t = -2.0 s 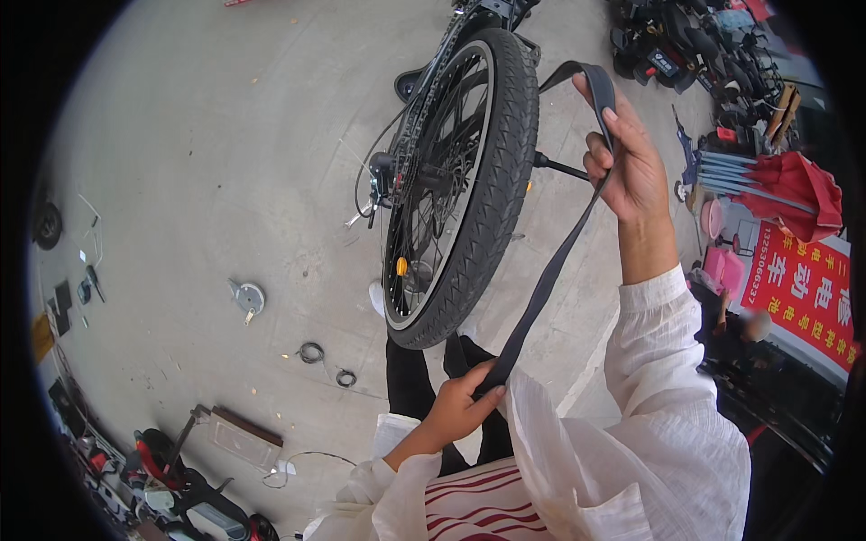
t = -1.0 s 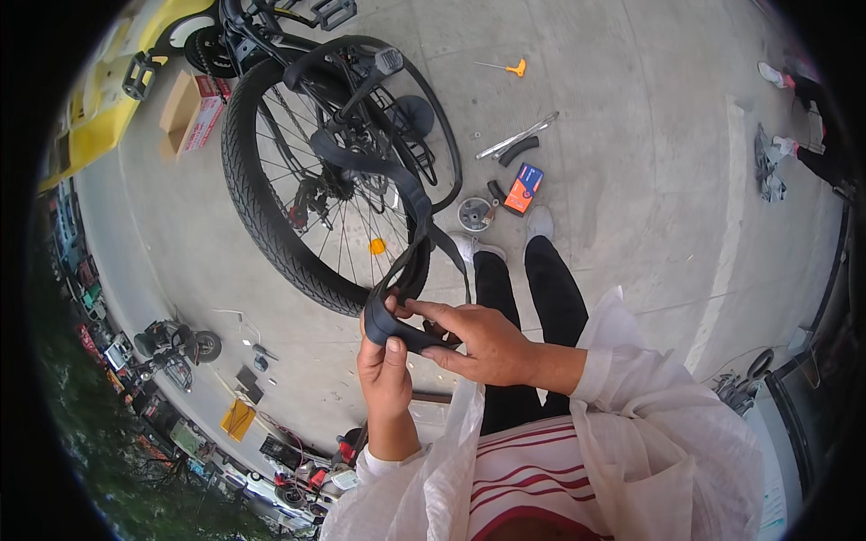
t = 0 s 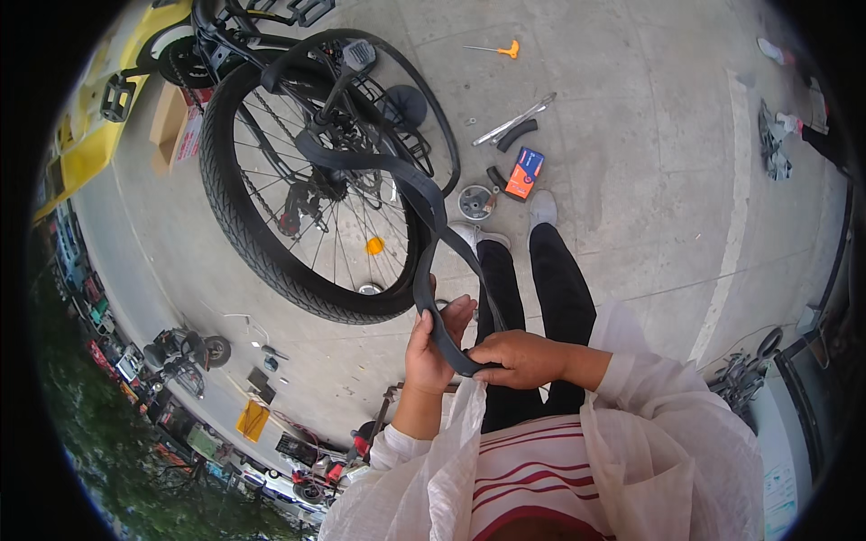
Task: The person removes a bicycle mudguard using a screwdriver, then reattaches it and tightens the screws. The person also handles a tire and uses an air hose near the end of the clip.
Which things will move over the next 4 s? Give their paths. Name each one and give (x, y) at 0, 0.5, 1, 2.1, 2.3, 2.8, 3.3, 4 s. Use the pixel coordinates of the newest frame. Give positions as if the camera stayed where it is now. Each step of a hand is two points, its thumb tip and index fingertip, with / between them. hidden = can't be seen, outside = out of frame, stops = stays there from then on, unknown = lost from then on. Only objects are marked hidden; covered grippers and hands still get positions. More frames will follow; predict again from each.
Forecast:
black rubber inner tube: (433, 216) (416, 210) (405, 216) (458, 211) (440, 191) (434, 212) (437, 211) hidden
left hand: (421, 315)/(429, 281) (378, 339)/(399, 308) (399, 330)/(406, 296) outside outside unknown
right hand: (481, 378)/(478, 368) (469, 364)/(465, 351) (468, 354)/(467, 346) (509, 265)/(512, 255) (512, 258)/(522, 245) (525, 281)/(534, 265) (520, 262)/(530, 249) (346, 344)/(355, 327)

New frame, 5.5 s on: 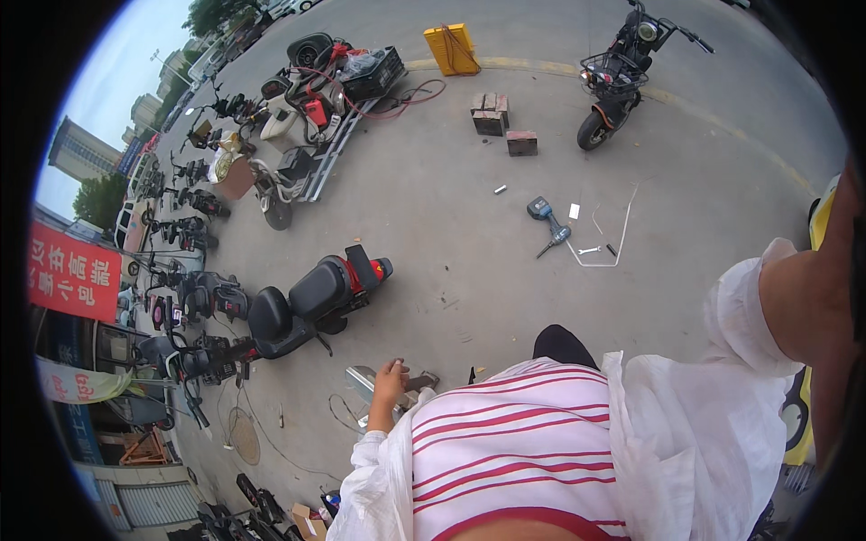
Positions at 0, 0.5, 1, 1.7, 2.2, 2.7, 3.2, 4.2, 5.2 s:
left hand: (397, 364)/(403, 363) (337, 275)/(339, 278) (254, 48)/(261, 32) (262, 33)/(267, 24) (253, 39)/(257, 31) (257, 37)/(263, 28) (288, 14)/(294, 7) (314, 54)/(309, 59) (315, 54)/(309, 59)

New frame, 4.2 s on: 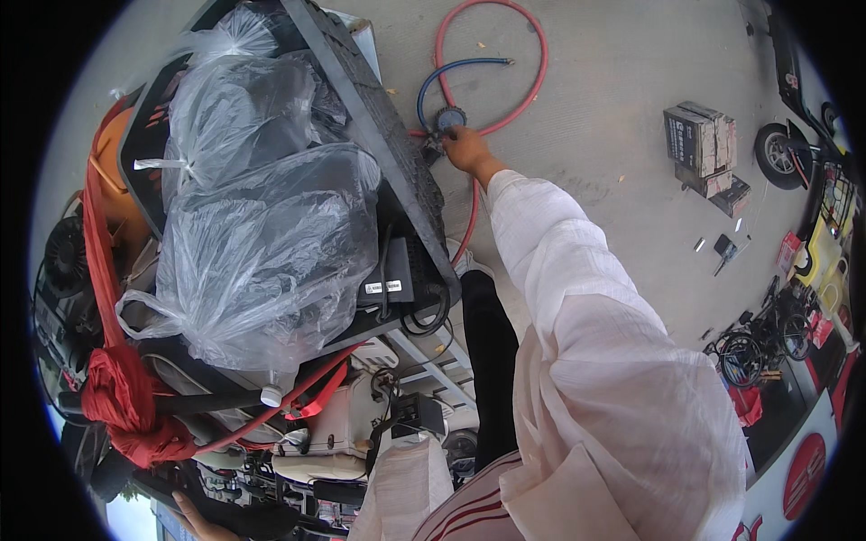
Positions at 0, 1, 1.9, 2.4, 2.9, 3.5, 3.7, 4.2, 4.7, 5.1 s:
red air hose with inflator gauge and blue tip: (449, 124) (470, 146) (682, 352) (727, 286) (756, 456) (757, 460) (744, 453) (725, 443) (739, 428) (752, 417)
left hand: (171, 495)/(170, 480) (176, 497)/(177, 490) (208, 506)/(182, 517) outside (729, 480)/(740, 466) (781, 389)/(789, 377) (792, 378)/(792, 373) (786, 405)/(789, 403) (789, 389)/(790, 387) (788, 375)/(789, 372)
right hand: (440, 142)/(444, 131) (451, 132)/(454, 153) (735, 351)/(713, 352) (772, 367)/(758, 362) (773, 481)/(771, 471) (764, 517)/(768, 507) (741, 500)/(746, 492) (692, 480)/(695, 475) (712, 468)/(715, 464) (738, 455)/(739, 450)

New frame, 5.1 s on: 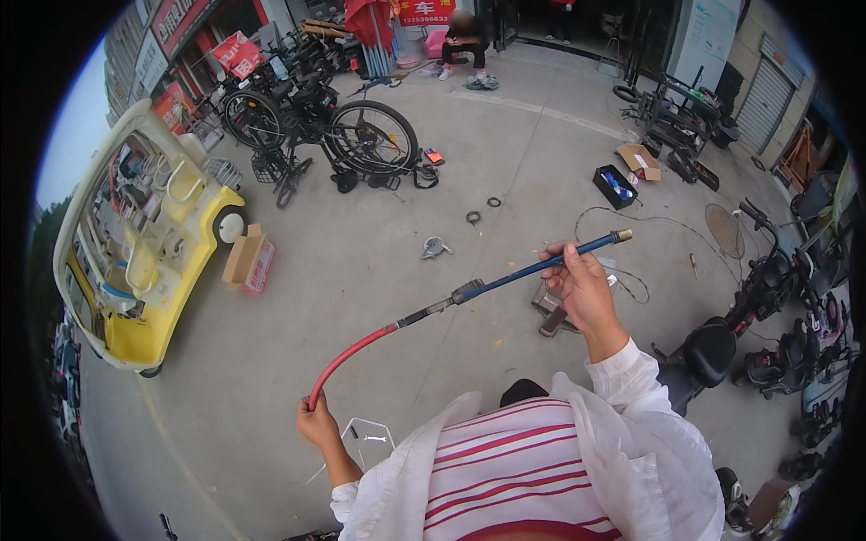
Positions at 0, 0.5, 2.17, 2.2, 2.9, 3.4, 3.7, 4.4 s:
black rubber inner tube: (425, 176) (425, 176) (425, 176) (425, 176) (425, 176) (425, 176) (422, 183) (439, 104)
red air hose with inflator gauge and blue tip: (455, 298) (435, 216) (450, 167) (451, 166) (433, 185) (442, 208) (440, 211) (440, 195)
left hand: (318, 391)/(320, 403) (337, 327)/(339, 341) (456, 175)/(452, 180) (455, 171)/(453, 176) (427, 183)/(433, 186) (436, 208)/(438, 211) (436, 211)/(434, 213) (420, 196)/(425, 198)
right hand: (573, 245)/(554, 250) (474, 137)/(464, 146) (436, 151)/(445, 156) (439, 153)/(447, 158) (444, 152)/(450, 155) (426, 178)/(425, 178) (418, 190)/(417, 187) (450, 111)/(445, 110)

